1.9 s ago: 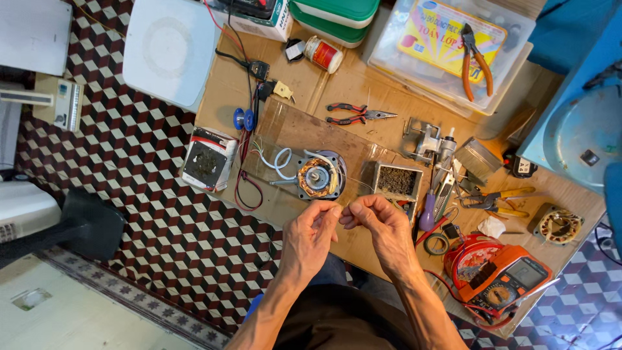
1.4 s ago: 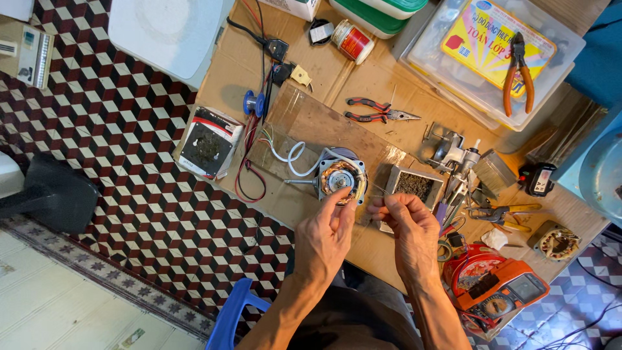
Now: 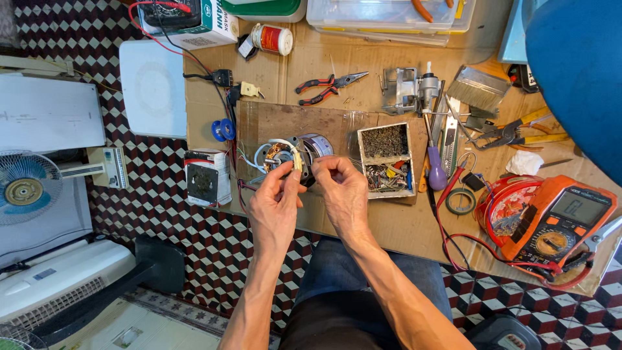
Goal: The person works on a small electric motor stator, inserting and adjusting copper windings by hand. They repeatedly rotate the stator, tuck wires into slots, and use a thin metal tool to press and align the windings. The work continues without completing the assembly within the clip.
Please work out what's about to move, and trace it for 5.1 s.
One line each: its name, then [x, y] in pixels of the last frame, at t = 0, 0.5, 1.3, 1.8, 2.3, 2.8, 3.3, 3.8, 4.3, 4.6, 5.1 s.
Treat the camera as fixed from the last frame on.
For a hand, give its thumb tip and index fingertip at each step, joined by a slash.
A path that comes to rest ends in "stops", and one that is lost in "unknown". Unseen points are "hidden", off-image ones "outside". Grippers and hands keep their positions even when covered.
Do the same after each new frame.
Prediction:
motor stator with copper windings: [286, 161] [284, 162] [282, 166] [273, 164] [303, 167] [300, 166] [299, 167] [289, 173] [273, 180] [286, 174] [286, 174]
thin wire needle with thread: [310, 167] [303, 168] [315, 163] [326, 172] [334, 176] [320, 177] [324, 176] [318, 170] [297, 157] [312, 153] [318, 151]
left hand: [297, 174]/[295, 164] [295, 175]/[293, 164] [255, 182]/[245, 170] [269, 174]/[260, 136] [302, 167]/[302, 156] [297, 173]/[293, 164] [298, 169]/[295, 166] [283, 168]/[284, 164] [284, 167]/[281, 159] [308, 162]/[307, 155] [321, 156]/[325, 148]
right hand: [317, 167]/[315, 169] [308, 168]/[310, 169] [313, 170]/[316, 162] [330, 166]/[333, 166] [337, 170]/[339, 169] [322, 171]/[325, 170] [326, 173]/[328, 171] [327, 182]/[328, 170] [308, 176]/[311, 159] [314, 170]/[319, 149] [333, 154]/[328, 130]

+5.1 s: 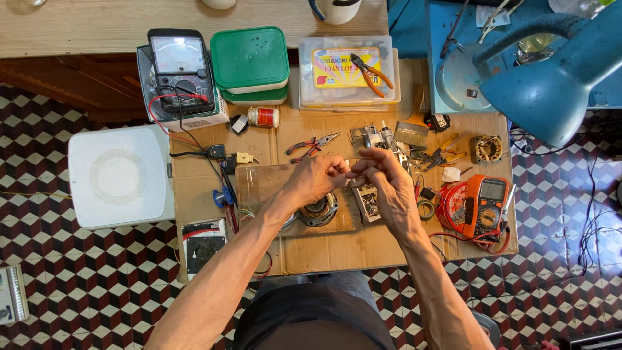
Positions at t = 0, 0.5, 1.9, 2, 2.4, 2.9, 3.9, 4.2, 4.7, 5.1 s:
motor stator with copper windings: [316, 206] [316, 206] [316, 206] [316, 206] [316, 206] [316, 206] [313, 201] [314, 200] [309, 200] [304, 201]
thin wire needle with thread: [350, 174] [347, 173] [346, 179] [348, 178] [349, 177] [349, 178] [416, 160] [497, 175] [395, 176] [356, 199]
left hand: [349, 179]/[347, 174] [345, 178]/[343, 180] [343, 177]/[340, 176] [345, 178]/[343, 178] [347, 177]/[342, 176] [344, 179]/[339, 179] [323, 225]/[291, 179] [323, 222]/[296, 176] [317, 220]/[295, 177] [314, 221]/[294, 181]
right hand: [371, 168]/[361, 155] [368, 145]/[360, 127] [350, 189]/[346, 183] [349, 188]/[346, 182] [360, 183]/[352, 181] [357, 183]/[351, 183] [424, 162]/[426, 149] [521, 177]/[529, 171] [400, 199]/[400, 177] [360, 202]/[355, 208]

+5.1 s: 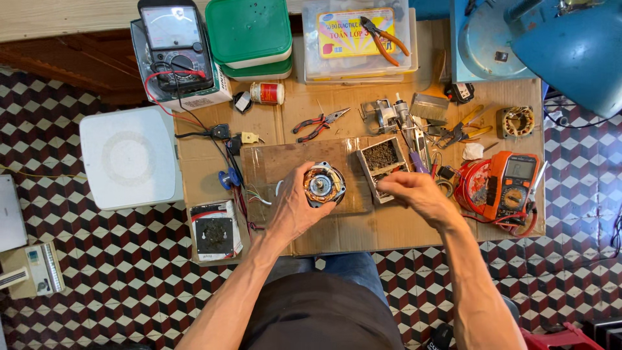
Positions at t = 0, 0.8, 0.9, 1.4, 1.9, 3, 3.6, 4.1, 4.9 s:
thin wire needle with thread: [379, 182] [355, 173] [356, 169] [406, 167] [339, 172] [374, 164] [335, 180] [329, 183] [327, 182]
left hand: [332, 206]/[311, 163] [332, 209]/[311, 166] [331, 210]/[311, 167] [330, 208]/[306, 167] [333, 208]/[313, 163] [331, 200]/[318, 166] [326, 189]/[319, 172] [320, 187]/[319, 169] [326, 188]/[318, 171]
right hand: [383, 186]/[379, 191] [355, 175]/[357, 177] [355, 171]/[359, 174] [406, 170]/[406, 171] [345, 186]/[337, 169] [370, 172]/[378, 164] [339, 189]/[340, 183] [335, 188]/[333, 191] [334, 183]/[332, 190]

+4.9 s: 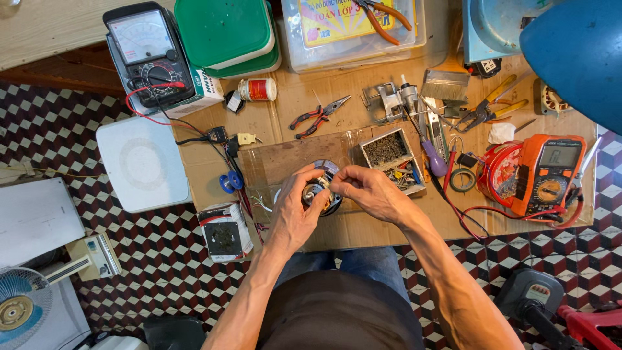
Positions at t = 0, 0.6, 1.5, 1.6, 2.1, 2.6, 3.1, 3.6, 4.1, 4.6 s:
left hand: [327, 193]/[318, 173] [327, 194]/[319, 172] [325, 194]/[317, 171] [325, 194]/[318, 172] [325, 196]/[318, 171] [325, 195]/[319, 171] [335, 204]/[317, 171] stops

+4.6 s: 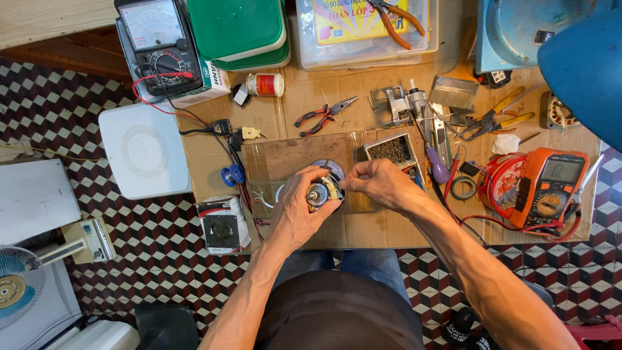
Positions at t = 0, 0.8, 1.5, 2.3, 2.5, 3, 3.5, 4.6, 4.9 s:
left hand: [337, 205]/[323, 172] [336, 206]/[322, 173] [333, 204]/[322, 172] [324, 195]/[324, 174] [325, 194]/[323, 173] [325, 196]/[324, 174] [341, 208]/[325, 170] stops

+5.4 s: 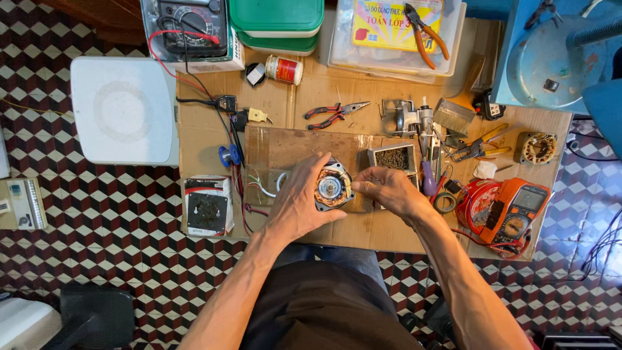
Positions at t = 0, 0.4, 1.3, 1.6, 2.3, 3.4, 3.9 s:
motor stator with copper windings: [331, 187] [338, 185] [364, 162] [373, 155] [377, 153] [380, 148] [381, 150]
thin wire needle with thread: [353, 185] [362, 178] [381, 157] [388, 146] [392, 139] hidden hidden
left hand: [341, 218]/[326, 155] [342, 207]/[332, 159] [371, 187]/[348, 134] [384, 185]/[360, 128] [394, 178]/[365, 125] [406, 176]/[365, 120] [408, 176]/[366, 118]
right hand: [354, 186]/[356, 187] [364, 182]/[358, 176] [385, 156]/[386, 168] [394, 154]/[397, 165] [397, 149]/[404, 159] [396, 145]/[399, 152] [399, 148]/[398, 153]

